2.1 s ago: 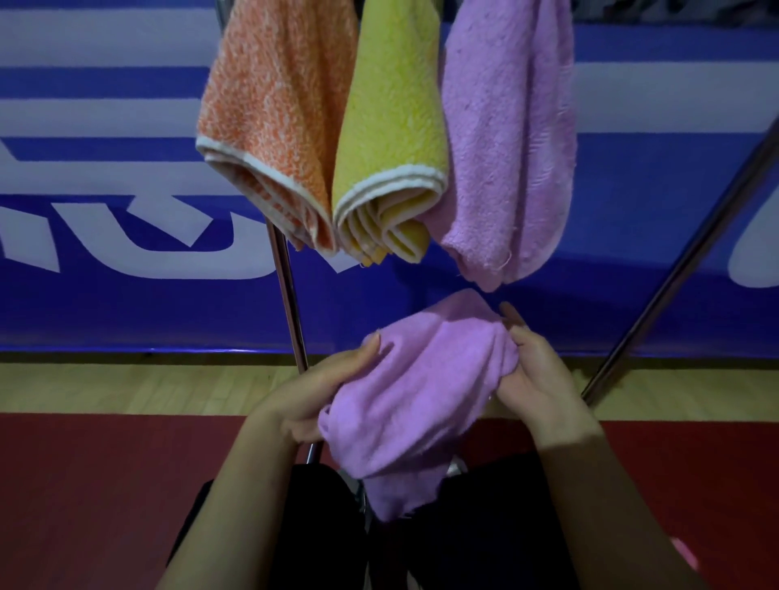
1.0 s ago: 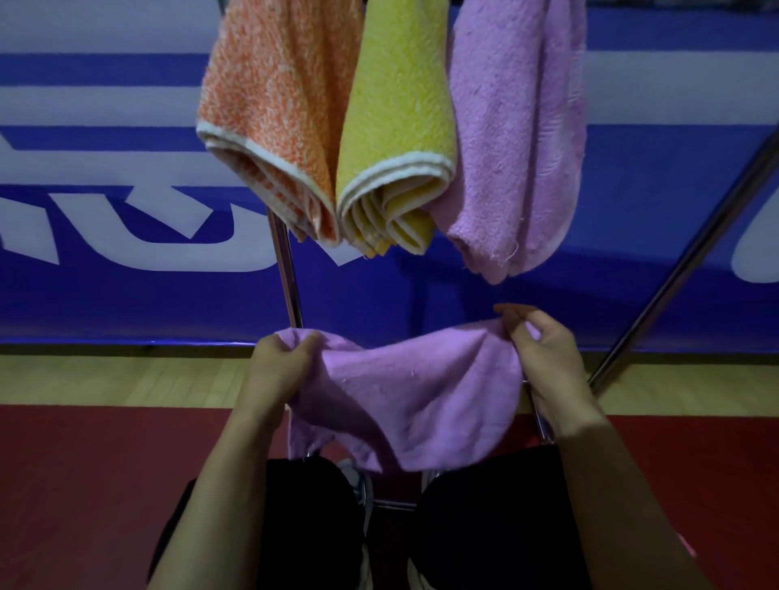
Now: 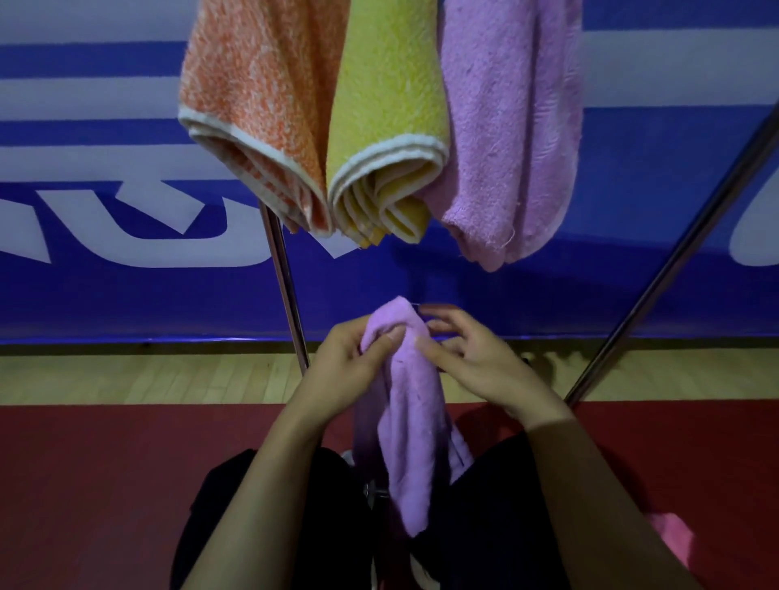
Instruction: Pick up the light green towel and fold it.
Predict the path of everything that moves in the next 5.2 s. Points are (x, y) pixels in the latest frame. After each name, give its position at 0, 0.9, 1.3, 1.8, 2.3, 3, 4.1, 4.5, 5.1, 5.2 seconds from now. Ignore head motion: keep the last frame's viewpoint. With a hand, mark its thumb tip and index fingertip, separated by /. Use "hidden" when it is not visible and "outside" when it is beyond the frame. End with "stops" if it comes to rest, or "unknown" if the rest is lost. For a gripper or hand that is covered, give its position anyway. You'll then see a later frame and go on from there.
purple towel: (409, 408) (382, 382) (363, 359) (358, 386) (366, 368) (361, 370) (387, 414) (398, 421) (393, 391) (392, 390)
left hand: (396, 333)/(406, 347) (319, 288)/(347, 288) (316, 289)/(338, 277) (312, 277)/(329, 279) (336, 290)/(343, 271) (336, 300)/(352, 277) (402, 350)/(388, 386) (414, 340)/(414, 344) (376, 314)/(383, 323) (373, 311)/(381, 319)
right hand: (412, 339)/(416, 310) (423, 396)/(419, 380) (428, 379)/(430, 397) (375, 440)/(391, 452) (415, 412)/(402, 378) (421, 408)/(415, 413) (423, 351)/(403, 346) (423, 334)/(404, 324) (443, 317)/(435, 317) (439, 328)/(431, 329)

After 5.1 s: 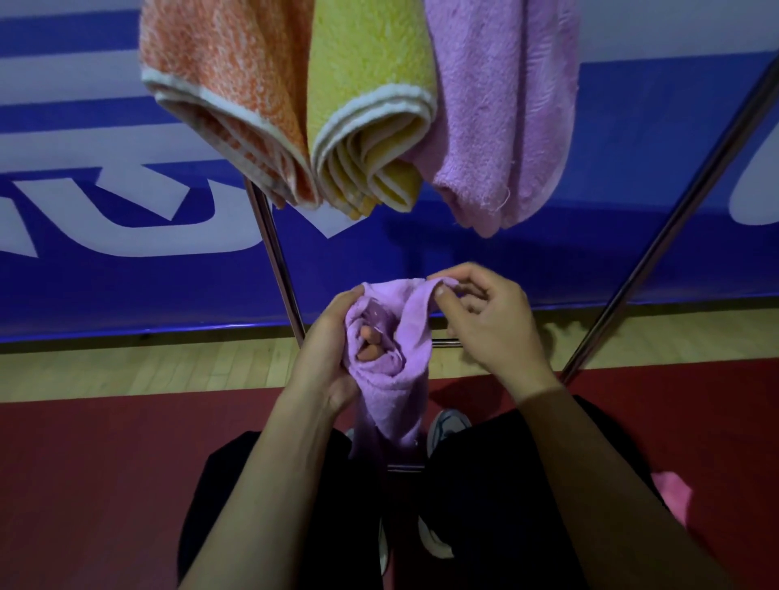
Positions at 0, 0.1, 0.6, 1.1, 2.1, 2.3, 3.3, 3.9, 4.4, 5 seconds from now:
purple towel: (393, 365) (392, 365) (399, 371) (400, 360) (472, 366) (464, 379) (429, 389) (415, 407) (399, 389) (375, 379)
left hand: (372, 290)/(380, 298) (369, 286)/(378, 295) (379, 292)/(378, 316) (398, 294)/(390, 319) (339, 399)/(333, 408) (344, 426)/(350, 412) (334, 400)/(352, 375) (432, 336)/(421, 365) (330, 284)/(338, 314) (258, 293)/(254, 338)
right hand: (440, 288)/(432, 288) (437, 300)/(429, 301) (431, 296)/(418, 296) (453, 283)/(446, 290) (555, 267)/(552, 255) (542, 269)/(538, 260) (472, 305)/(465, 304) (421, 347)/(435, 345) (429, 397)/(443, 388) (459, 361)/(482, 379)

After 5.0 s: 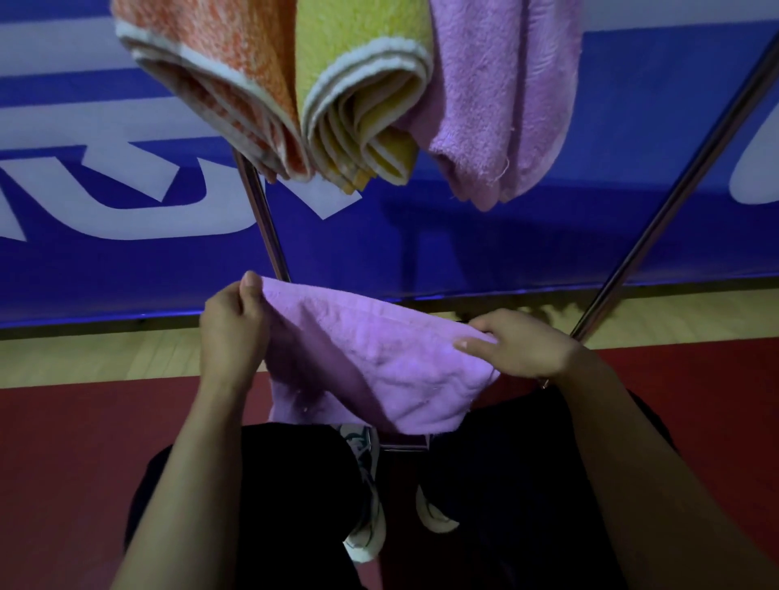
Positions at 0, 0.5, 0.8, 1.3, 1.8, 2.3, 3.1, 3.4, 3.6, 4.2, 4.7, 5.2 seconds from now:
purple towel: (371, 359) (415, 375) (426, 372) (412, 375) (414, 372) (413, 376) (417, 373) (421, 382) (418, 383) (412, 386) (406, 381) (411, 377)
left hand: (251, 272)/(248, 318) (403, 290)/(417, 306) (426, 298)/(437, 301) (411, 293)/(421, 287) (404, 283)/(420, 293) (413, 305)/(428, 301) (407, 292)/(431, 300) (408, 302)/(430, 309) (407, 304)/(424, 317) (403, 310)/(414, 325) (399, 294)/(418, 309) (395, 293)/(421, 303)
right hand: (456, 341)/(478, 358) (422, 293)/(425, 286) (430, 284)/(430, 280) (436, 298)/(424, 284) (419, 305)/(417, 299) (423, 304)/(410, 286) (421, 287)/(416, 282) (417, 298)/(409, 293) (413, 303)/(405, 281) (409, 312)/(412, 309) (404, 316)/(415, 312) (416, 300)/(431, 296)

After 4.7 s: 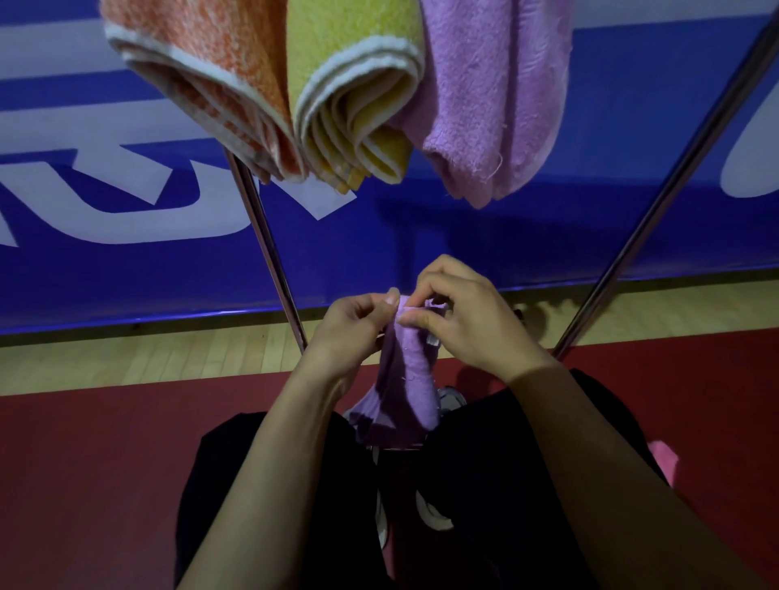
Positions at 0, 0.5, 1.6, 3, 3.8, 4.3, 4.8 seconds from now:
purple towel: (404, 380) (409, 376) (442, 378) (429, 364) (415, 348) (432, 389) (396, 340)
left hand: (395, 292)/(414, 307) (391, 292)/(417, 301) (429, 335)/(436, 359) (379, 301)/(354, 276) (360, 325)/(351, 340) (435, 342)/(413, 353) (383, 307)/(395, 311)
right hand: (401, 314)/(412, 311) (412, 299)/(427, 294) (462, 248)/(451, 249) (454, 301)/(447, 275) (445, 310)/(450, 311) (401, 299)/(407, 300) (435, 333)/(446, 310)

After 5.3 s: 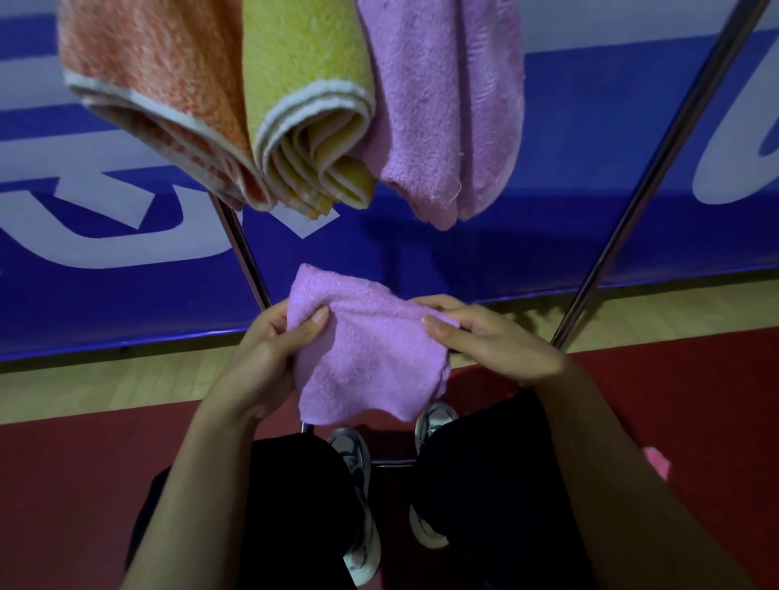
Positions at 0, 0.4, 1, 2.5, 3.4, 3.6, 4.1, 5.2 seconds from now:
purple towel: (368, 347) (361, 354) (411, 337) (440, 378) (534, 386) (603, 378) (615, 240) (504, 87)
left hand: (327, 314)/(345, 310) (317, 320)/(341, 315) (362, 333)/(356, 325) (434, 348)/(416, 345) (477, 342)/(473, 338) (546, 323)/(523, 333) outside outside
right hand: (420, 320)/(403, 318) (417, 335)/(416, 355) (450, 279)/(451, 289) (415, 325)/(425, 322) (616, 249)/(573, 281) (687, 207)/(661, 278) (680, 115)/(594, 209) (548, 88)/(522, 106)

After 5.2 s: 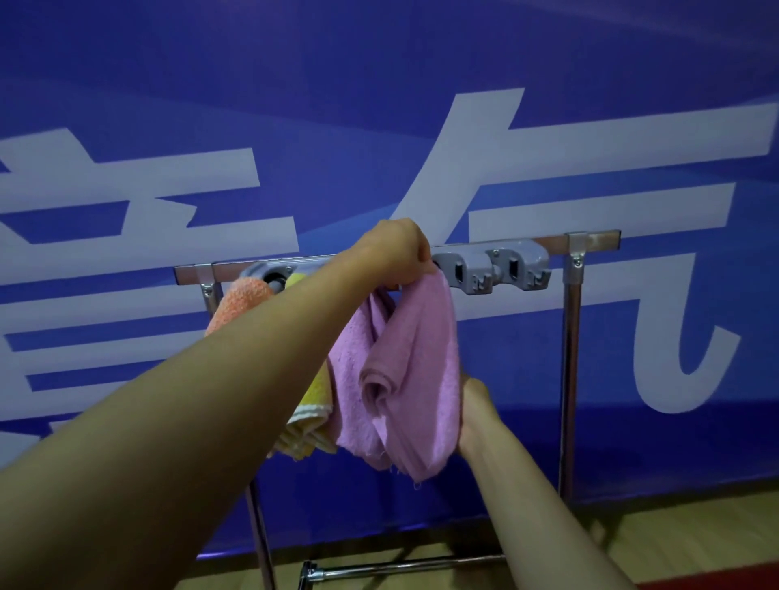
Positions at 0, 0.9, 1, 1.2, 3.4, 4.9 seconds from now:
purple towel: (416, 377) (410, 385) (413, 384) (420, 386) hidden (417, 352)
light green towel: hidden hidden hidden hidden outside (364, 565)
left hand: (422, 264)/(424, 269) (426, 296)/(433, 288) (426, 294)/(430, 289) (425, 289)/(439, 282) outside (346, 523)/(369, 515)
right hand: (449, 371)/(432, 384) (438, 385)/(426, 393) (437, 388)/(423, 394) (457, 403)/(441, 411) outside (373, 522)/(386, 516)

